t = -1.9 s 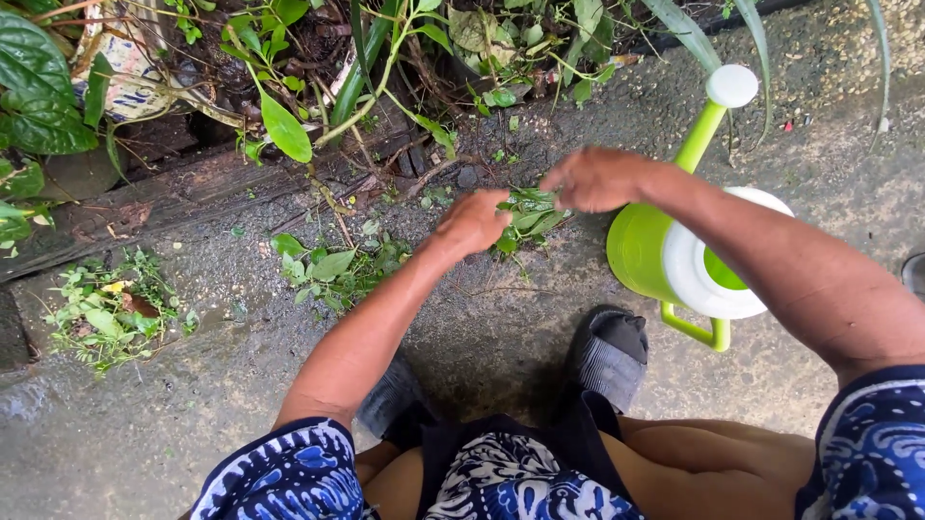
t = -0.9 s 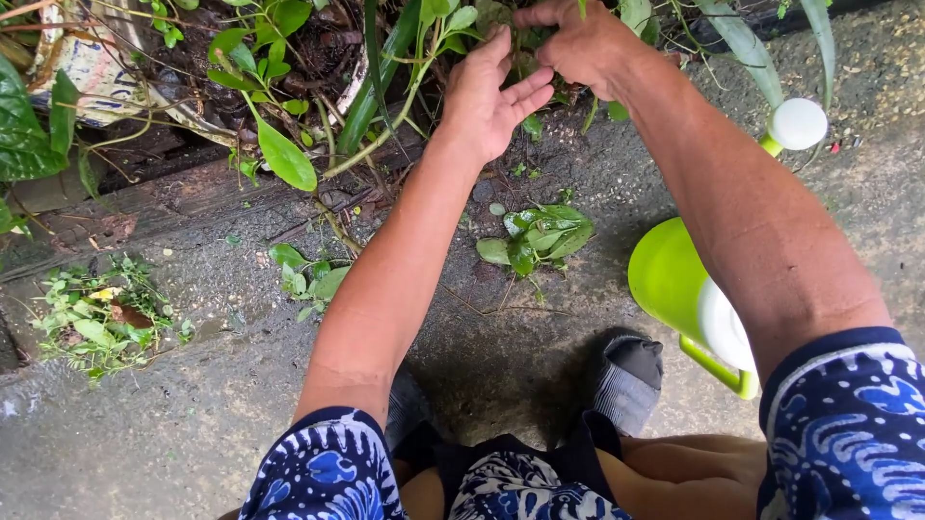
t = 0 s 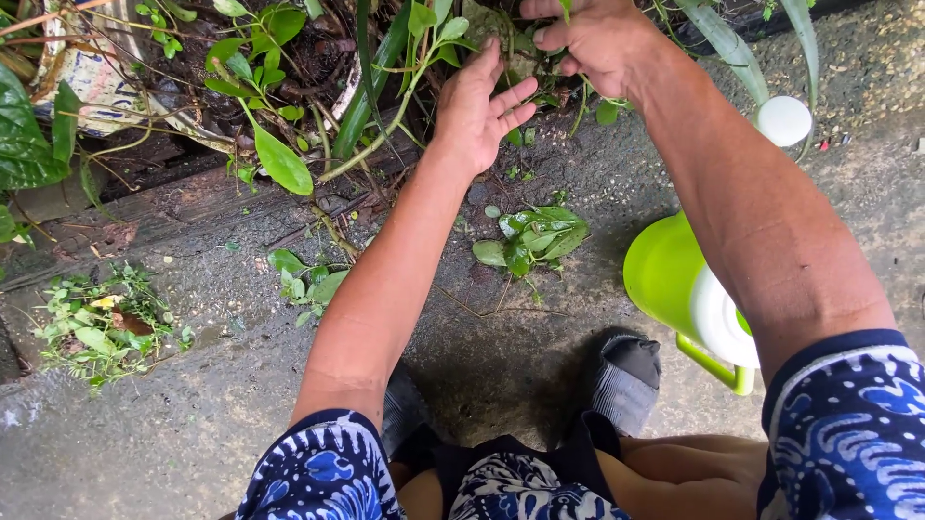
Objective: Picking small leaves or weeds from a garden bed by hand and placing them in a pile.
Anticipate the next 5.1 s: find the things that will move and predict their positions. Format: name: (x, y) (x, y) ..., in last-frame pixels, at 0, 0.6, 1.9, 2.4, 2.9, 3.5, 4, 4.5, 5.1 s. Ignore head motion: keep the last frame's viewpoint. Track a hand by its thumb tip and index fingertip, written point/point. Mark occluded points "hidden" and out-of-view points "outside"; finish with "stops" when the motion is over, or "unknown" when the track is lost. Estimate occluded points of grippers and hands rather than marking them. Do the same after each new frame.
mottled olive leaf: (491, 23) (484, 34) hidden (512, 39) (548, 187) (539, 246) stops
small yellow leaf: hidden hidden hidden hidden (515, 74) (515, 74) (513, 72) (515, 45) (519, 46)
left hand: (495, 42)/(500, 43) (481, 48)/(489, 58) (481, 54)/(487, 54) (488, 56)/(495, 51) (533, 176)/(534, 160) (525, 156)/(530, 138) (491, 46)/(487, 51) (488, 41)/(489, 46) (487, 47)/(503, 46)
right hand: (537, 46)/(524, 12) (506, 68)/(499, 15) (527, 12)/outside (537, 43)/(530, 38) (565, 192)/(553, 185) (602, 139)/(557, 131) (568, 108)/(526, 85) (558, 102)/(529, 55) (547, 118)/(530, 56)

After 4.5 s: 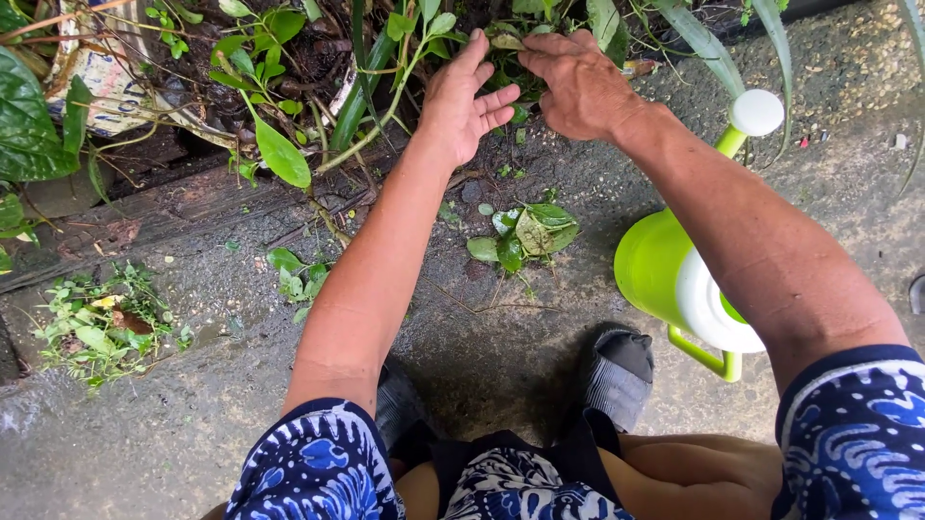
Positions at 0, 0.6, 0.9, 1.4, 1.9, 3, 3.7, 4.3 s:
small yellow leaf: (506, 42) (508, 37) (511, 61) (533, 194) (525, 211) stops
pointed pale green leaf: hidden hidden hidden (500, 62) (500, 62) (508, 43) (526, 101) (533, 161)
left hand: (479, 34)/(481, 44) (479, 39)/(494, 42) (491, 53)/(498, 40) (516, 187)/(517, 176) (522, 150)/(521, 148) (482, 40)/(505, 52) (485, 103)/(518, 104) (494, 152)/(520, 161)
right hand: (547, 95)/(519, 52) (536, 107)/(519, 50) (544, 135)/(522, 81) (570, 238)/(550, 212) (560, 146)/(550, 131) (530, 70)/(520, 47) (562, 112)/(551, 83) (554, 167)/(538, 149)

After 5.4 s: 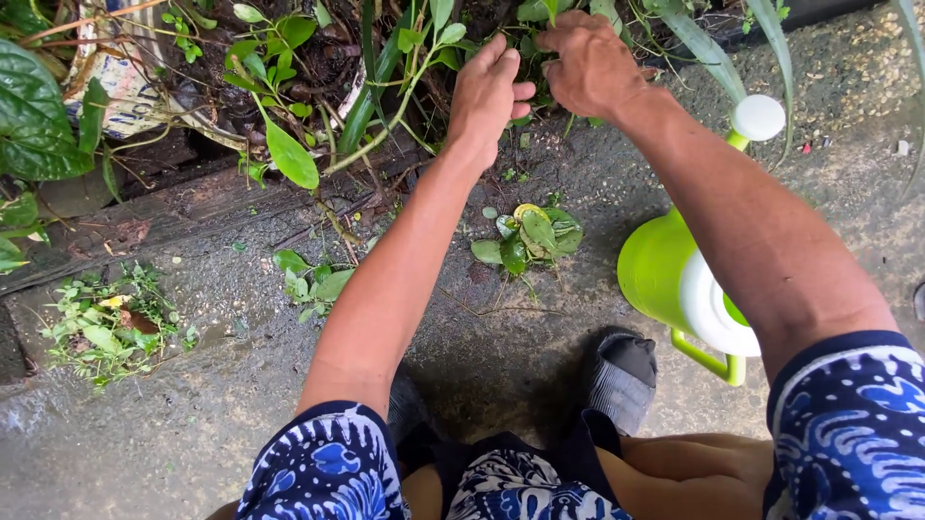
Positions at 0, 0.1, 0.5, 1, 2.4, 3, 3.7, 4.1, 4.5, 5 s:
bunch of small gray-green leaves: hidden hidden hidden (504, 15) (514, 229) (508, 239) (508, 239) (508, 239) (508, 239) hidden
thin leafy weed sprig: hidden hidden hidden hidden hidden (561, 57) (560, 51) (554, 57) (558, 126) (546, 233)
left hand: (514, 59)/(499, 38) (513, 53)/(502, 34) (506, 51)/(515, 36) (487, 44)/(485, 27) (503, 225)/(497, 201) (529, 146)/(537, 146) (505, 40)/(512, 46) (489, 42)/(511, 44) (511, 129)/(528, 111) (509, 208)/(521, 200)
right hand: (557, 66)/(535, 40) (544, 64)/(532, 36) (529, 77)/(533, 48) (541, 57)/(544, 6) (551, 292)/(528, 257) (578, 141)/(569, 111) (609, 86)/(575, 54) (592, 98)/(571, 55) (589, 173)/(572, 144) (581, 245)/(563, 225)

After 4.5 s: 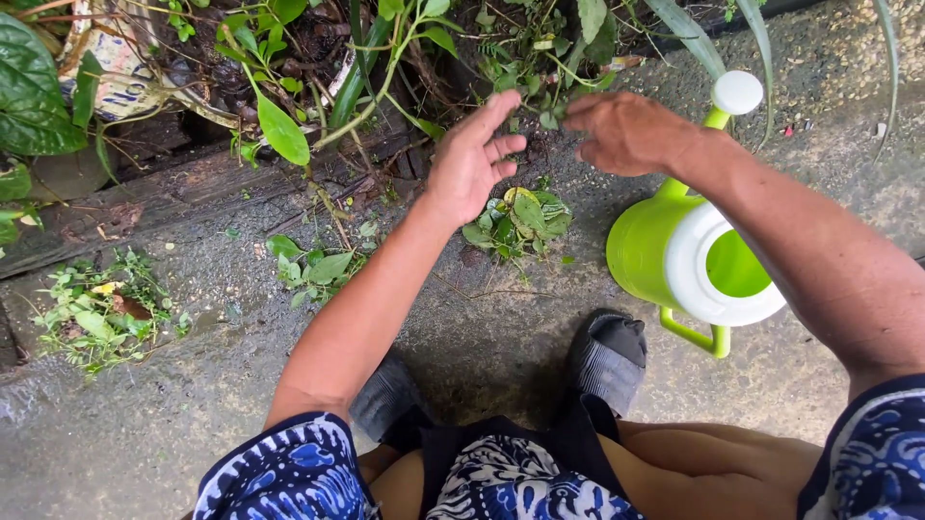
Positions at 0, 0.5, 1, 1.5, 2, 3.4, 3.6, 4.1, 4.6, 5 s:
thin leafy weed sprig: (545, 107) (535, 214) (529, 219) (529, 219) (529, 219) hidden hidden hidden hidden hidden
wilted yellow-brown leaf: hidden hidden hidden hidden (555, 29) (542, 77) (542, 109) (532, 197) stops
left hand: (498, 104)/(515, 90) (499, 189)/(510, 182) (514, 172)/(513, 160) (519, 117)/(521, 117) (498, 109)/(491, 91) (518, 97)/(511, 61) (524, 132)/(515, 92) (517, 197)/(518, 178) (506, 106)/(478, 81) (502, 95)/(487, 77)
right hand: (576, 153)/(560, 126) (569, 225)/(552, 206) (563, 161)/(548, 147) (568, 107)/(547, 60) (570, 87)/(567, 25) (570, 109)/(557, 78) (574, 126)/(557, 105) (557, 203)/(542, 186) (563, 100)/(542, 53) (562, 86)/(515, 43)

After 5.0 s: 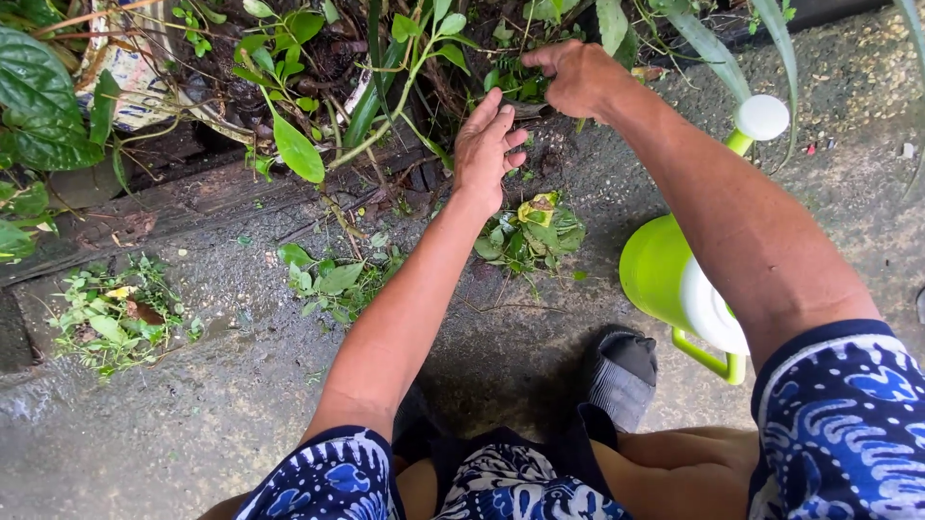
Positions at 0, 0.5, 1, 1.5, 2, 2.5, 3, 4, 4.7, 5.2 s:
tiny green weed sprig: (523, 81) (519, 80) (535, 156) (535, 225) (524, 232) hidden hidden hidden hidden hidden
left hand: (511, 110)/(497, 90) (506, 114)/(494, 90) (520, 151)/(519, 133) (531, 231)/(520, 213) (527, 129)/(525, 101) (511, 110)/(505, 79) (489, 92)/(477, 60) (502, 100)/(494, 69) (500, 101)/(492, 70) (508, 96)/(482, 55)
right hand: (573, 103)/(526, 57) (554, 102)/(535, 63) (585, 165)/(565, 136) (582, 229)/(560, 208) (608, 113)/(580, 80) (586, 102)/(564, 64) (545, 94)/(519, 68) (540, 79)/(527, 49) (535, 89)/(525, 64) (542, 93)/(526, 49)

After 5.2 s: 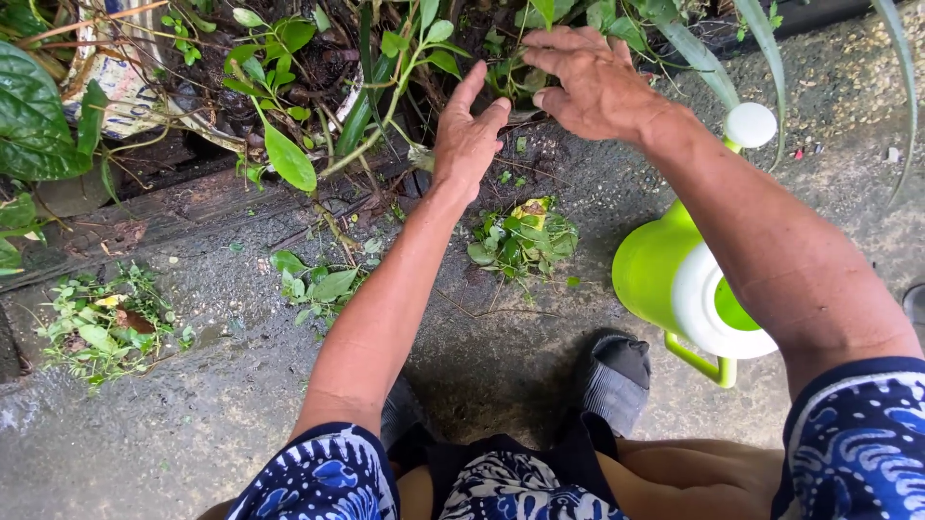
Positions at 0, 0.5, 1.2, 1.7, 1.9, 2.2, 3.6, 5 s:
small green weed clump: (517, 84) (541, 144) (529, 232) (521, 240) (521, 240) (521, 240) hidden hidden
bright green weed sprig: hidden (556, 63) (556, 63) (556, 63) (556, 63) (549, 63) (521, 233) (517, 225)
left hand: (506, 103)/(479, 62) (536, 141)/(528, 106) (514, 240)/(514, 234) (532, 124)/(531, 110) (510, 66)/(513, 71) (503, 55)/(516, 69) (513, 120)/(512, 111) (513, 93)/(505, 70)
right hand: (540, 100)/(523, 56) (550, 164)/(521, 132) (555, 241)/(539, 224) (570, 122)/(565, 82) (551, 120)/(548, 77) (542, 112)/(536, 84) (544, 245)/(523, 221) (583, 110)/(541, 85)

